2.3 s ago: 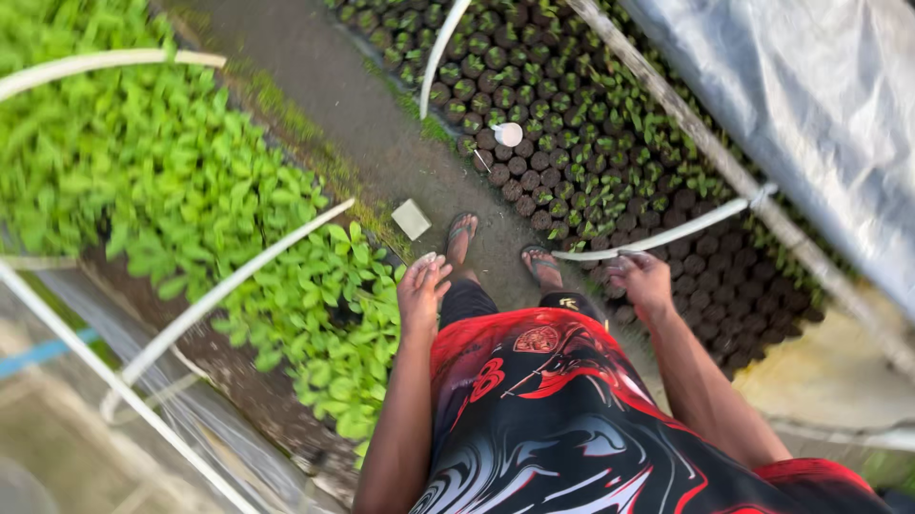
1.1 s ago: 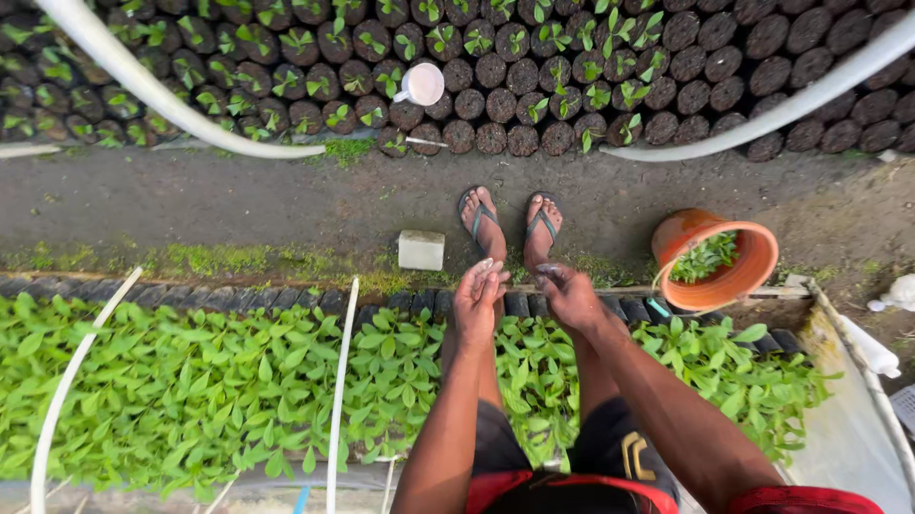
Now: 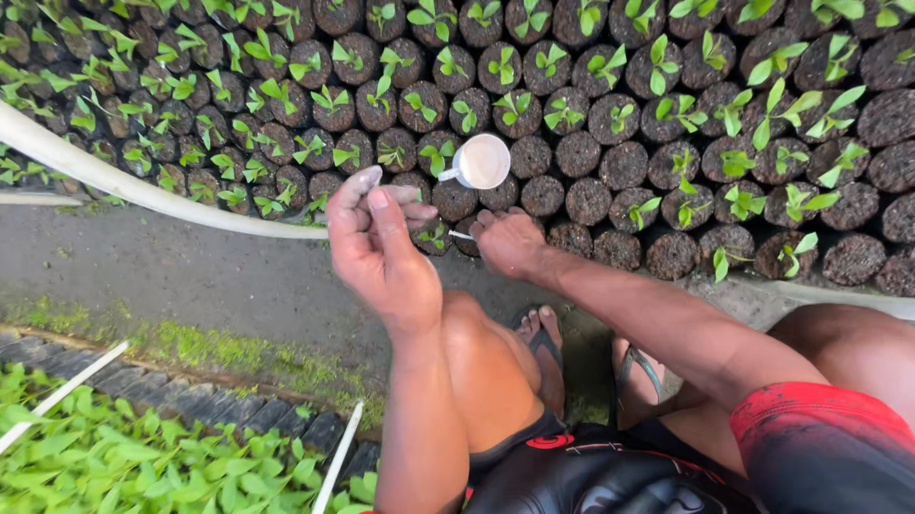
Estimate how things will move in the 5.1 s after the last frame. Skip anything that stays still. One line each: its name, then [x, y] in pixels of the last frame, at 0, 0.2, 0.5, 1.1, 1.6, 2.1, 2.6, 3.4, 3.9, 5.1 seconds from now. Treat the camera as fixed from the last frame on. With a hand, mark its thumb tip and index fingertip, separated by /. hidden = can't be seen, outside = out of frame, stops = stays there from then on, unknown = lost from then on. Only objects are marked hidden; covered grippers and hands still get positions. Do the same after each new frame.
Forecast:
white mug: [482, 161] [482, 161] [482, 161] [483, 147] [531, 199] [617, 282] [743, 278] [718, 284] [744, 287] [710, 279]
thin white stirring stick: [462, 236] [462, 236] [462, 236] [497, 245] [613, 254] hidden hidden hidden hidden hidden
left hand: [377, 195]/[374, 175] [420, 168]/[416, 155] [440, 156]/[430, 141] [455, 150]/[443, 141] [488, 190]/[480, 184] [572, 267]/[554, 253] [621, 254]/[605, 245] [619, 263]/[604, 257] [626, 267]/[611, 261] [595, 257]/[584, 245]
right hand: [491, 251]/[484, 237] [489, 246]/[483, 230] [492, 239]/[486, 225] [530, 249]/[531, 240] [638, 248]/[630, 230] [634, 277]/[638, 263] [674, 264]/[678, 257] [671, 263]/[676, 259] [686, 256]/[693, 254] [676, 289]/[683, 272]

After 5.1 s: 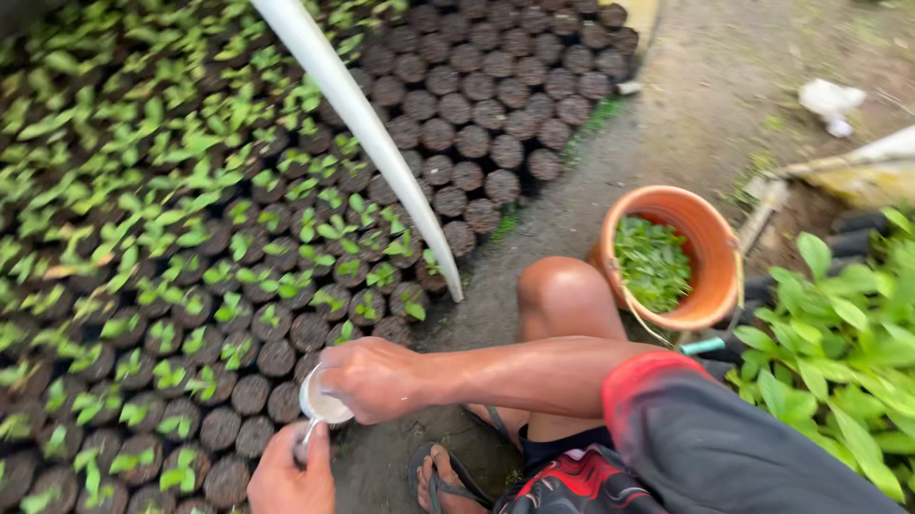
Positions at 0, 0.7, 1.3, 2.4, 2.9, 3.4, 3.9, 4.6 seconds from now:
white mug: [325, 395] [324, 396] [331, 403] [320, 397] [289, 408] [280, 417] [278, 420] [289, 387]
thin white stirring stick: hidden hidden hidden hidden [307, 398] [306, 397] [303, 399] [344, 287]
left hand: [322, 426]/[312, 426] [314, 428]/[310, 430] [325, 438]/[318, 439] [311, 432]/[304, 437] [283, 447]/[282, 450] [276, 455]/[275, 457] [276, 457]/[272, 460] [283, 429]/[284, 430]
right hand: [353, 399]/[341, 389] [350, 403]/[340, 390] [362, 407]/[347, 397] [343, 391]/[341, 391] [327, 385]/[313, 384] [329, 382]/[317, 383] [326, 383]/[318, 383] [386, 273]/[384, 267]

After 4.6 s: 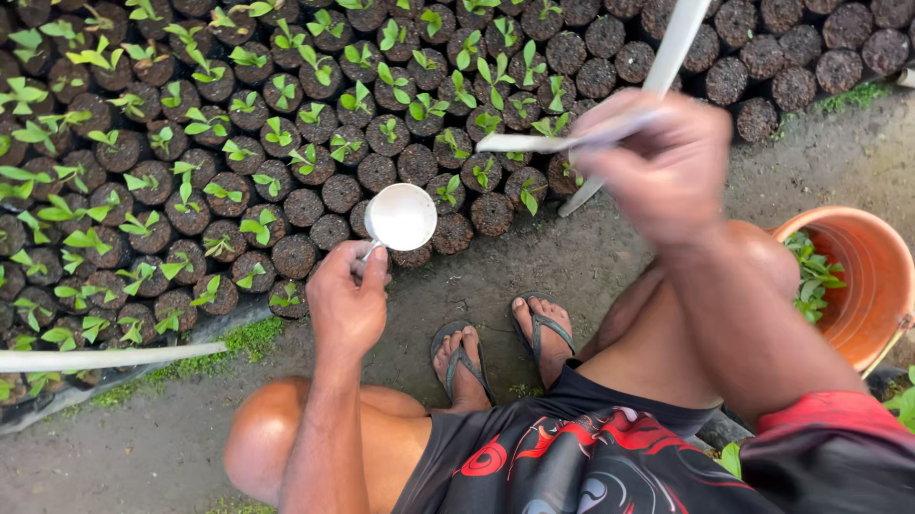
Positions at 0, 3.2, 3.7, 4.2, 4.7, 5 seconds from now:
white mug: [400, 217] outside outside outside outside outside
orange bucket of cuttings: [844, 288] [143, 334] [162, 502] [222, 479] [232, 464] [232, 464]
left hand: [380, 251]/[378, 253] outside outside outside outside outside
right hand: [588, 151]/[594, 143] [345, 363]/[318, 339] [271, 468]/[260, 475] [266, 408]/[258, 411] [289, 433]/[282, 470] [291, 462]/[294, 471]

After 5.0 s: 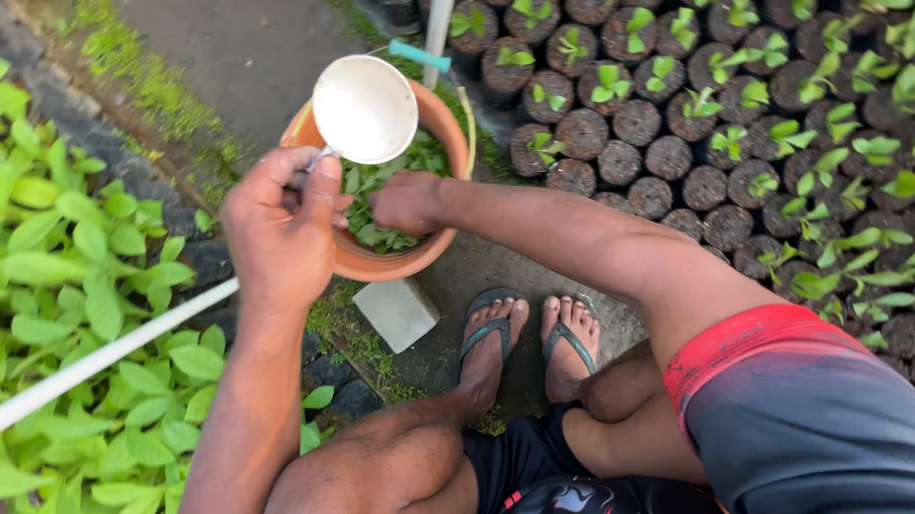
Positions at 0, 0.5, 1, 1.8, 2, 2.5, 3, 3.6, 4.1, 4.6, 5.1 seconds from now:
white mug: [365, 110] [552, 26] [710, 155] [680, 163] [666, 162] [659, 174] [653, 178] [635, 175] [630, 164] [640, 162] [641, 159]
bunch of green cuttings: hidden [599, 185] [724, 223] [709, 225] stops
small green cutting: hidden hidden hidden hidden hidden [776, 171] [668, 182] [728, 108] [689, 103] [695, 109] [705, 108]
left hand: [334, 159]/[335, 157] [492, 65]/[490, 72] [665, 173]/[655, 166] [640, 184]/[632, 178] [628, 185]/[619, 183] [628, 192]/[618, 185] [637, 200]/[622, 196] [614, 197]/[602, 195] [609, 191]/[597, 190] [616, 188]/[601, 190] [618, 185]/[603, 187]
right hand: [407, 222]/[394, 226] [603, 193]/[584, 180] [711, 250]/[712, 206] [707, 215]/[692, 206] [729, 212]/[713, 199] [736, 193]/[734, 179] [670, 197]/[669, 178] [733, 127]/[730, 124] [704, 114]/[705, 103] [694, 125]/[698, 98] [701, 228]/[663, 186]

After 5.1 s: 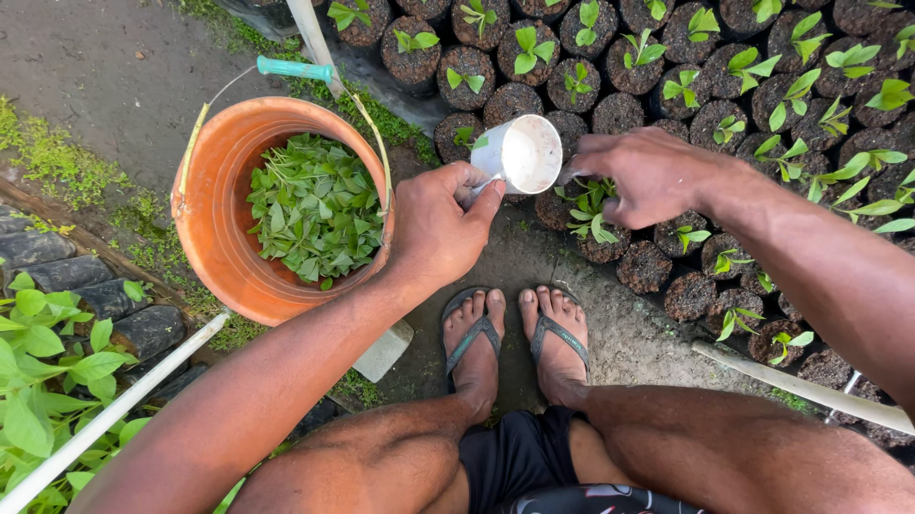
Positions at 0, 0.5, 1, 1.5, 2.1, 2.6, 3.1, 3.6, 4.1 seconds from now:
small green cutting: hidden hidden [622, 146] [537, 167] [562, 146] [623, 117] [624, 127] [627, 118] [616, 119]
right hand: [612, 205]/[567, 169] [592, 197]/[585, 183] [623, 159]/[611, 145] [549, 171]/[541, 161] [589, 148]/[584, 138] [646, 111]/[633, 109] [638, 121]/[631, 124] [637, 131]/[643, 109] [636, 133]/[636, 116]

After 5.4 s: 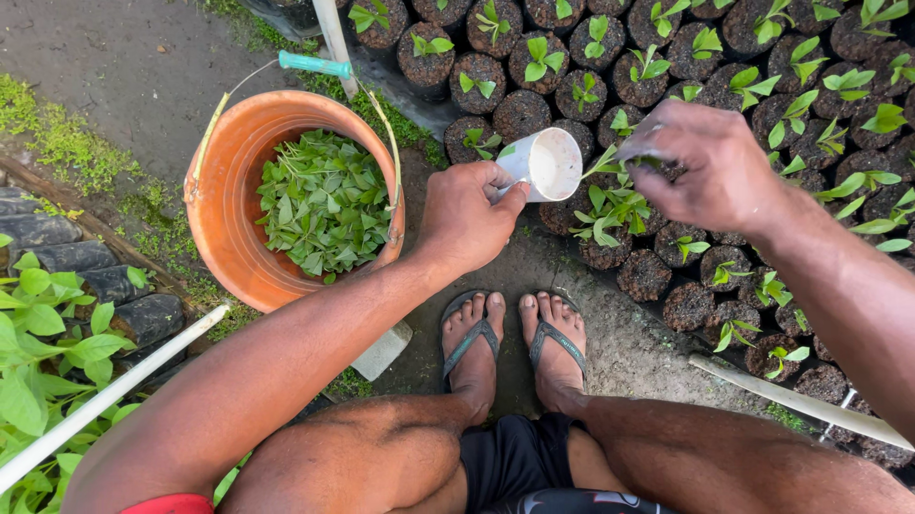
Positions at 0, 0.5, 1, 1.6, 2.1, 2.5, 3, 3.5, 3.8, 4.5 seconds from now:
white mug: [542, 164] [541, 173] [531, 182] [506, 199] [505, 183] [518, 177] [549, 154] stops
small green cutting: [606, 164] [552, 174] [589, 118] [521, 105] [529, 123] [540, 119] stops
small green cutting: hidden hidden hidden hidden hidden hidden hidden hidden [619, 178] [653, 202]
left hand: [524, 188]/[511, 194] [536, 193]/[522, 204] [519, 201]/[507, 213] [493, 220]/[483, 233] [491, 209]/[482, 222] [496, 206]/[490, 216] [530, 182]/[517, 195] stops
right hand: [634, 164]/[623, 155] [581, 197]/[585, 186] [625, 122]/[615, 115] [579, 127]/[556, 109] [578, 145]/[552, 128] [613, 144]/[594, 129] [590, 265]/[564, 218] [655, 212]/[642, 207] [641, 197]/[624, 184] [671, 190]/[683, 187]

